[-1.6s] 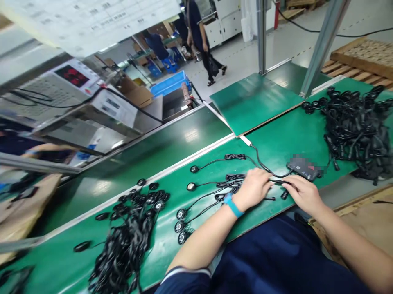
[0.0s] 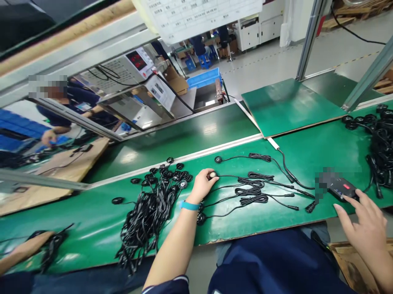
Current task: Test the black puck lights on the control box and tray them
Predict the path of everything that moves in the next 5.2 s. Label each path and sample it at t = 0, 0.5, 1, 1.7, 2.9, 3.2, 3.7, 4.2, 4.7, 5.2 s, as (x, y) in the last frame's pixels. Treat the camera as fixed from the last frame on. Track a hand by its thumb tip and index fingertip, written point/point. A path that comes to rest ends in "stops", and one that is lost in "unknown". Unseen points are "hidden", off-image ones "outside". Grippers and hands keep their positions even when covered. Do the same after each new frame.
small metal test piece: (212, 174) (213, 168) (213, 162) (215, 159) (225, 160) stops
black puck light with cable: (258, 156) (258, 156) (258, 156) (258, 156) (258, 156) (258, 156) (258, 156) (263, 164) stops
left hand: (218, 178)/(215, 172) (213, 174)/(214, 176) (214, 161)/(214, 163) (217, 159)/(215, 160) (267, 177)/(266, 172) (299, 196)/(295, 199) (289, 184)/(292, 182) (299, 188)/(298, 190) (305, 189)/(303, 192) (307, 193)/(305, 196)

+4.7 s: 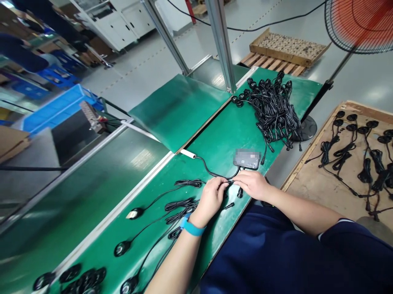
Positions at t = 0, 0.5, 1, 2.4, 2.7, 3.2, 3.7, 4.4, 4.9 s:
left hand: (227, 183)/(228, 185) (230, 185)/(231, 187) (232, 182)/(233, 184) (145, 212)/(138, 210) (145, 212)/(138, 210) (146, 212)/(138, 211) (146, 210)/(132, 209) (226, 187)/(226, 191) (229, 186)/(229, 190)
right hand: (235, 183)/(232, 181) (236, 184)/(231, 182) (236, 182)/(232, 182) (255, 172)/(255, 167) (255, 172)/(255, 166) (257, 172)/(255, 166) (256, 175)/(254, 167) (235, 185)/(233, 183) (234, 185)/(229, 183)

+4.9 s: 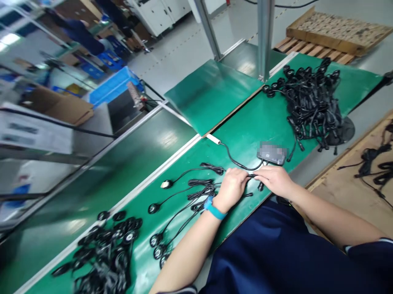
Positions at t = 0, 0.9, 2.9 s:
left hand: (250, 177)/(248, 180) (252, 176)/(251, 181) (245, 181)/(239, 175)
right hand: (255, 177)/(250, 174) (255, 176)/(250, 174) (258, 175)/(261, 170)

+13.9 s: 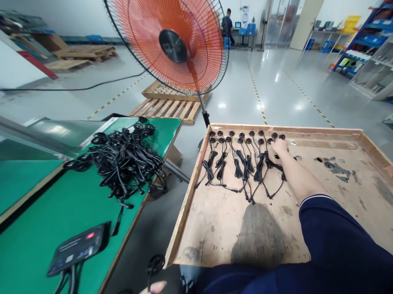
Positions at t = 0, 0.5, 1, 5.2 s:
bunch of black puck lights: hidden outside (213, 267) hidden
black puck light with cable: (276, 163) (268, 156) (279, 173) hidden
right hand: (271, 142)/(275, 143) (254, 144)/(255, 143) (224, 264)/(225, 260) unknown

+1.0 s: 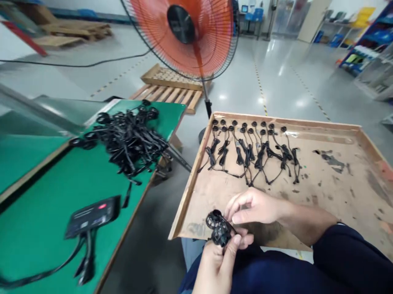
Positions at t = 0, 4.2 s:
left hand: (242, 235)/(247, 238) (173, 280)/(180, 265)

